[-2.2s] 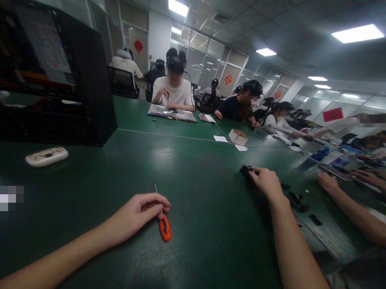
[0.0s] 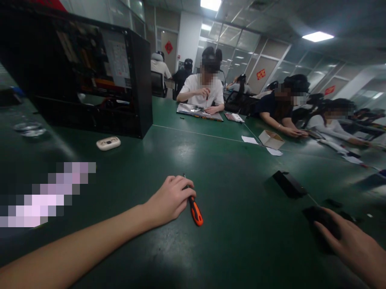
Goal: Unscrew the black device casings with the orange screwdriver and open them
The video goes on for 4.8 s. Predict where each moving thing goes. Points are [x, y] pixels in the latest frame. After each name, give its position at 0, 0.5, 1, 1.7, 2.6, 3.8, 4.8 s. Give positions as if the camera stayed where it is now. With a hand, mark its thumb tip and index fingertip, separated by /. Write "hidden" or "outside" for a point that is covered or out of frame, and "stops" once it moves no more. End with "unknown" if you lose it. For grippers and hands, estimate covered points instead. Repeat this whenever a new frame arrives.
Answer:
black device casing: [323, 222] [208, 184] [199, 180] [206, 185] stops
flat black casing lid: [324, 218] [207, 180] [198, 177] [207, 181] stops
left hand: [186, 198]/[195, 197] [190, 201]/[195, 199] [130, 186]/[137, 172] [38, 199]/[39, 180] [39, 169]/[57, 170] [37, 171]/[52, 171] [61, 180]/[56, 163]
right hand: [317, 223]/[318, 212] [212, 188]/[203, 174] [201, 190]/[197, 177] [182, 244]/[174, 219] [184, 243]/[178, 220] [185, 241]/[178, 220] [185, 240]/[178, 220]

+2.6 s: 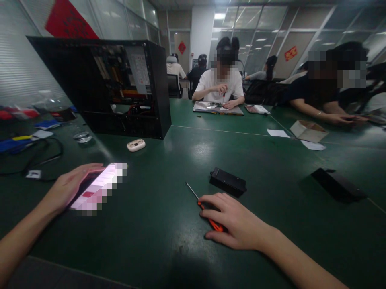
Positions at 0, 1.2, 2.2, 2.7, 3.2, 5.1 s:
orange and black screwdriver: [204, 209] [204, 209] [204, 209] [204, 209] [205, 200] [202, 198]
left hand: [90, 168]/[101, 169] [89, 169]/[98, 170] [104, 177]/[100, 163] [103, 173]/[101, 163] [93, 169]/[97, 166] unknown
right hand: [207, 240]/[201, 217] [208, 238]/[201, 217] [208, 237]/[201, 217] [209, 240]/[200, 216] [212, 217]/[202, 204] unknown

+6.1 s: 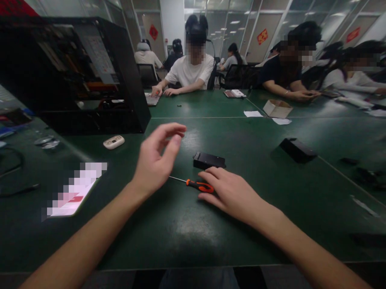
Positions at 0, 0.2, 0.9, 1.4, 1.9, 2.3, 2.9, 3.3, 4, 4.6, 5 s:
orange and black screwdriver: [192, 184] [193, 189] [236, 144] [238, 145] [234, 145] [234, 147] [231, 144] [226, 146] [215, 153] stops
black device casing: [209, 162] [209, 162] [211, 169] [214, 170] stops
flat black casing lid: [210, 159] [210, 159] [211, 165] [214, 167] stops
left hand: [184, 142]/[186, 130] [196, 162]/[201, 149] [209, 168]/[216, 159] [210, 171]/[217, 162] [210, 171]/[215, 163] [210, 171]/[216, 164] [213, 175]/[214, 163] stops
right hand: [200, 196]/[199, 178] [203, 193]/[200, 189] [237, 123]/[238, 132] [242, 124]/[240, 134] [242, 127]/[239, 136] [241, 124]/[240, 134] [235, 126]/[236, 132] [228, 146]/[225, 147] [221, 143]/[217, 147] [221, 146]/[216, 150] [221, 148]/[205, 145]

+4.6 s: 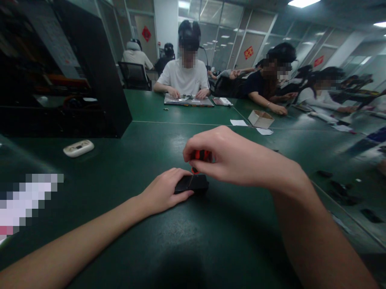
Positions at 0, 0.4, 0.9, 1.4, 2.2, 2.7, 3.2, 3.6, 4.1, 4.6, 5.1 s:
orange and black screwdriver: [197, 165] [195, 164] [193, 158] [199, 163] [235, 172] [221, 175] [208, 176] [203, 176] [200, 176] [196, 177] [187, 174]
black device casing: [193, 185] [193, 185] [193, 185] [194, 185] [189, 190] [190, 190] [190, 192] [187, 191] [184, 191] [179, 193] [179, 193]
flat black casing lid: [192, 182] [192, 182] [193, 182] [193, 182] [189, 186] [190, 186] [190, 187] [186, 184] [184, 184] [180, 183] [170, 160]
left hand: [191, 190]/[192, 177] [191, 191]/[192, 177] [191, 190]/[192, 177] [190, 190]/[192, 178] [191, 193]/[191, 180] [192, 193]/[192, 181] [192, 194]/[192, 181] [186, 194]/[187, 174] [184, 195]/[184, 179] [184, 186]/[182, 177] [166, 157]/[170, 164]
right hand: [197, 161]/[191, 167] [197, 164]/[178, 159] [179, 146]/[185, 144] [189, 167]/[191, 166] [236, 159]/[244, 171] [215, 163]/[222, 175] [206, 179]/[208, 173] [203, 181]/[204, 175] [204, 180]/[202, 176] [197, 181]/[193, 179] [196, 177]/[190, 175]

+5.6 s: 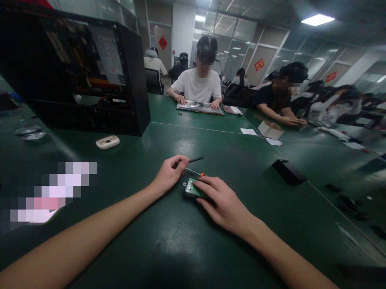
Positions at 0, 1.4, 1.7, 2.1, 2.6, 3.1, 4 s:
black device casing: [195, 189] [318, 208] stops
flat black casing lid: [191, 161] [217, 193] [324, 197] [318, 201] [317, 202] [316, 201] [317, 196]
left hand: [190, 158]/[189, 164] [216, 195]/[217, 183] [216, 195]/[219, 188] [216, 197]/[218, 194] [215, 202]/[219, 201] [214, 203]/[218, 207] [215, 204]/[217, 208]
right hand: [201, 200]/[192, 184] [225, 206]/[215, 187] [322, 199]/[318, 186] [321, 207]/[317, 193] [316, 210]/[318, 194] [316, 209]/[317, 195] [306, 185]/[307, 192]

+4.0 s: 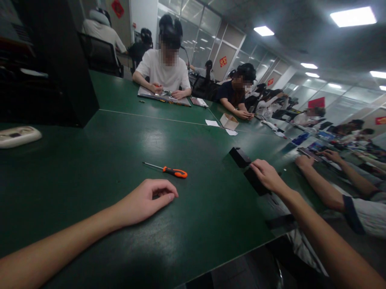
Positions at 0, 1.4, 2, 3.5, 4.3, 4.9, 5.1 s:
orange and black screwdriver: [168, 170] [173, 170] [186, 157] [190, 157] [189, 150] [186, 151] [185, 150]
black device casing: [239, 158] [173, 188] [170, 191] stops
flat black casing lid: [242, 155] [174, 184] [171, 188] stops
flat black casing lid: [257, 173] [263, 180] hidden hidden hidden hidden hidden
left hand: [175, 196]/[178, 199] [171, 188]/[176, 178] stops
right hand: [251, 165]/[251, 171] [178, 172]/[175, 170] [185, 153]/[186, 154] [192, 151]/[188, 156] [186, 140]/[187, 141] [182, 139]/[186, 140] [178, 139]/[183, 140]

